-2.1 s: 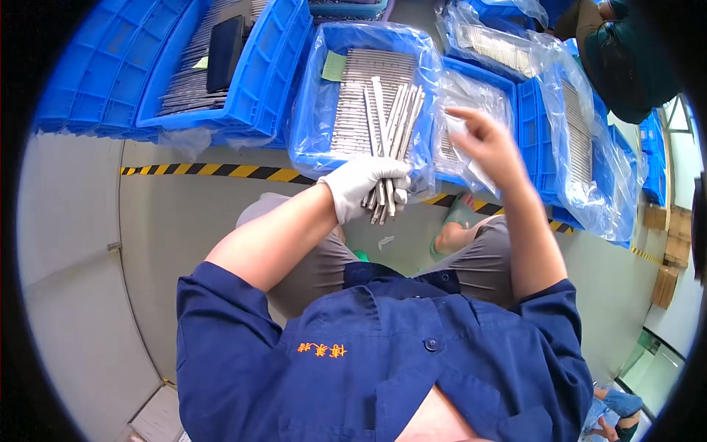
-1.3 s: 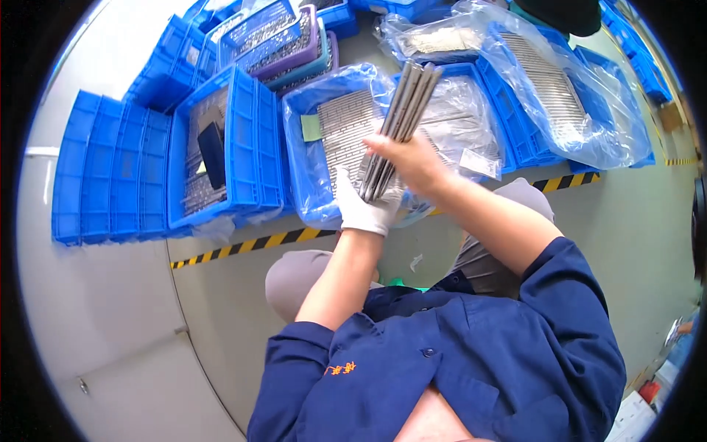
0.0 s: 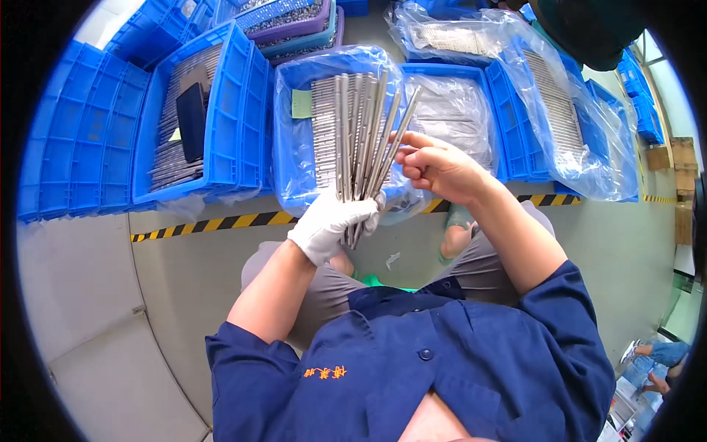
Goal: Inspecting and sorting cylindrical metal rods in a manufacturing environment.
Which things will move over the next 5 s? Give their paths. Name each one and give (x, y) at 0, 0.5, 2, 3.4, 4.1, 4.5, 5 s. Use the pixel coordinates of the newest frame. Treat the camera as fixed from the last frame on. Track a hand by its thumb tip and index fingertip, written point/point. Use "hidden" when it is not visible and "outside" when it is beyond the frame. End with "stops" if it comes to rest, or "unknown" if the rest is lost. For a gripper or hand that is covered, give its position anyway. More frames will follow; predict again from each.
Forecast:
bundle of metal rods: (362, 155) (394, 166) (344, 145) (360, 155) (372, 162) (377, 166) (384, 172)
small metal ring gauge: hidden hidden hidden (458, 122) (442, 119) (449, 135) (453, 129)
left hand: (378, 209)/(378, 188) (360, 182)/(392, 185) (355, 190)/(361, 185) (360, 199)/(358, 199) (363, 207)/(362, 204) (367, 213)/(368, 207) (372, 213)/(366, 212)
right hand: (405, 158)/(387, 146) (391, 131)/(381, 132) (419, 165)/(398, 153) (460, 136)/(445, 111) (452, 126)/(431, 111) (447, 140)/(436, 119) (453, 145)/(442, 119)

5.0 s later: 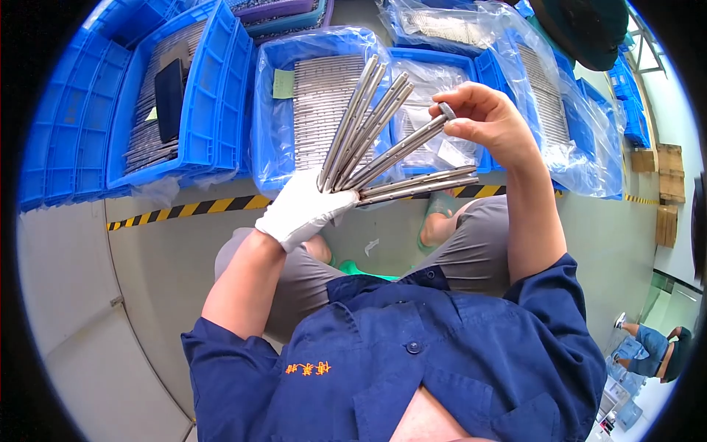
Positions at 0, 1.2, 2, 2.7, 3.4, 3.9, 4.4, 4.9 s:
bundle of metal rods: (370, 152) (385, 171) (400, 182) (405, 197) (408, 200) (414, 202) (412, 206) (406, 182)
small metal ring gauge: (446, 112) (451, 104) (439, 103) (446, 119) (443, 132) (454, 116) (447, 116) (471, 129)
left hand: (355, 195)/(349, 195) (366, 210)/(364, 203) (374, 222)/(369, 220) (380, 232)/(369, 237) (384, 237)/(376, 235) (386, 240)/(377, 239) (387, 236)/(375, 242) (380, 215)/(374, 217)
right hand: (446, 127)/(434, 100) (459, 109)/(442, 91) (449, 106)/(432, 95) (448, 130)/(435, 112) (443, 140)/(433, 124) (464, 123)/(438, 104) (454, 126)/(438, 103) (472, 139)/(457, 118)

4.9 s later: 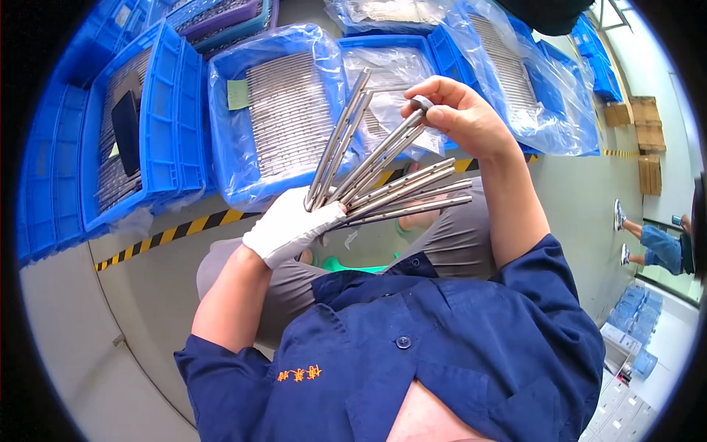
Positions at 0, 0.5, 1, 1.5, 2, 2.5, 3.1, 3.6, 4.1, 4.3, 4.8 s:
bundle of metal rods: (365, 171) (355, 174) (424, 113) (428, 114) (417, 121) (414, 124) (414, 124) (418, 126) (419, 126) (416, 126) (392, 125)
left hand: (343, 210)/(339, 212) (330, 193)/(324, 188) (379, 162)/(393, 154) (400, 158)/(408, 151) (394, 160)/(399, 153) unknown
right hand: (424, 115)/(405, 97) (427, 144)/(416, 119) (477, 82)/(475, 79) (413, 110)/(405, 108) (410, 123)/(394, 106) (409, 124)/(394, 109) (406, 126)/(395, 113) (414, 129)/(402, 116) (419, 133)/(404, 117) (412, 130)/(400, 116) (425, 143)/(408, 128)

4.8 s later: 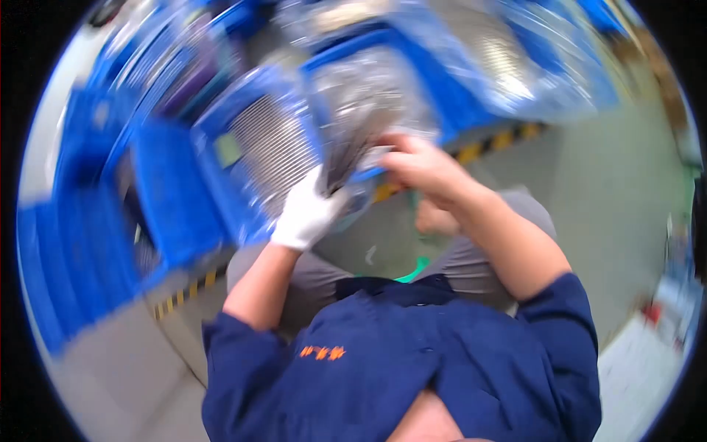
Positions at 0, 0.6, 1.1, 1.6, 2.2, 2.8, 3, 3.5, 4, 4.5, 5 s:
bundle of metal rods: (348, 155) (222, 170) (261, 120) (263, 118) (264, 117) (259, 117) (259, 117) (257, 122) (257, 122) hidden hidden
small metal ring gauge: hidden hidden (345, 203) (340, 206) (343, 209) (342, 218) (339, 218) hidden hidden hidden hidden
left hand: (341, 191)/(335, 173) (223, 179)/(222, 178) (251, 133)/(255, 121) (280, 128)/(269, 110) (269, 111)/(272, 104) (244, 125)/(235, 132) (244, 130)/(237, 138) (232, 152)/(227, 147) (216, 220)/(212, 207) (356, 127)/(361, 101) (516, 48)/(512, 47)
right hand: (379, 167)/(366, 151) (327, 230)/(322, 223) (330, 214)/(325, 210) (325, 218)/(321, 214) (330, 221)/(325, 218) (328, 230)/(322, 226) (324, 229)/(318, 225) (314, 244)/(312, 238) (319, 220)/(313, 208) (391, 255)/(374, 238) (545, 147)/(530, 135)

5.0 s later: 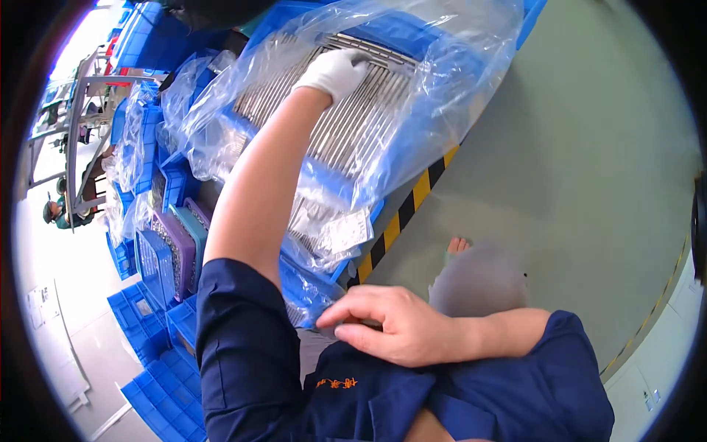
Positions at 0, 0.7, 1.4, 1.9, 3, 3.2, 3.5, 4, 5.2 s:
small metal ring gauge: hidden (406, 246) (413, 240) (409, 242) (398, 263) (387, 301) hidden hidden hidden
bundle of metal rods: (373, 53) (363, 62) (358, 58) (363, 60) (381, 59) (375, 53) (240, 116) (280, 411) (259, 391)
left hand: (362, 65)/(363, 59) (349, 35)/(330, 33) (343, 29)/(334, 33) (338, 68)/(340, 46) (362, 48)/(369, 44) (347, 49)/(353, 43) (233, 156)/(216, 151) (310, 418)/(308, 406) (298, 409)/(297, 394)
right hand: (342, 338)/(326, 327) (382, 250)/(359, 257) (392, 243)/(368, 257) (385, 243)/(359, 256) (372, 267)/(350, 280) (358, 310)/(339, 320) (320, 408)/(310, 408) (276, 417)/(253, 386) (253, 399)/(252, 377)

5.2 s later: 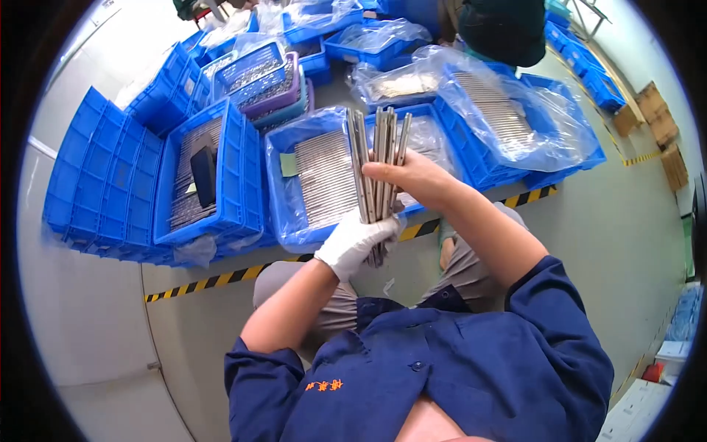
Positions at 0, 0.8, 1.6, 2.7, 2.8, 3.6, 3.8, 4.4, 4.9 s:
bundle of metal rods: (378, 177) (345, 168) (350, 172) (359, 181) (359, 180) (337, 174) (334, 172) (360, 186) (337, 183)
left hand: (397, 228)/(399, 218) (358, 194)/(363, 195) (358, 204)/(360, 197) (364, 208)/(364, 209) (364, 209)/(363, 207) (349, 194)/(354, 196) (341, 183)/(355, 183) (369, 204)/(380, 211) (356, 184)/(371, 191)
right hand: (367, 174)/(361, 171) (352, 153)/(343, 157) (370, 134)/(360, 132) (369, 149)/(363, 151) (368, 146)/(361, 151) (480, 74)/(478, 81) (465, 78)/(459, 84) (355, 151)/(348, 164) (404, 109)/(402, 112)

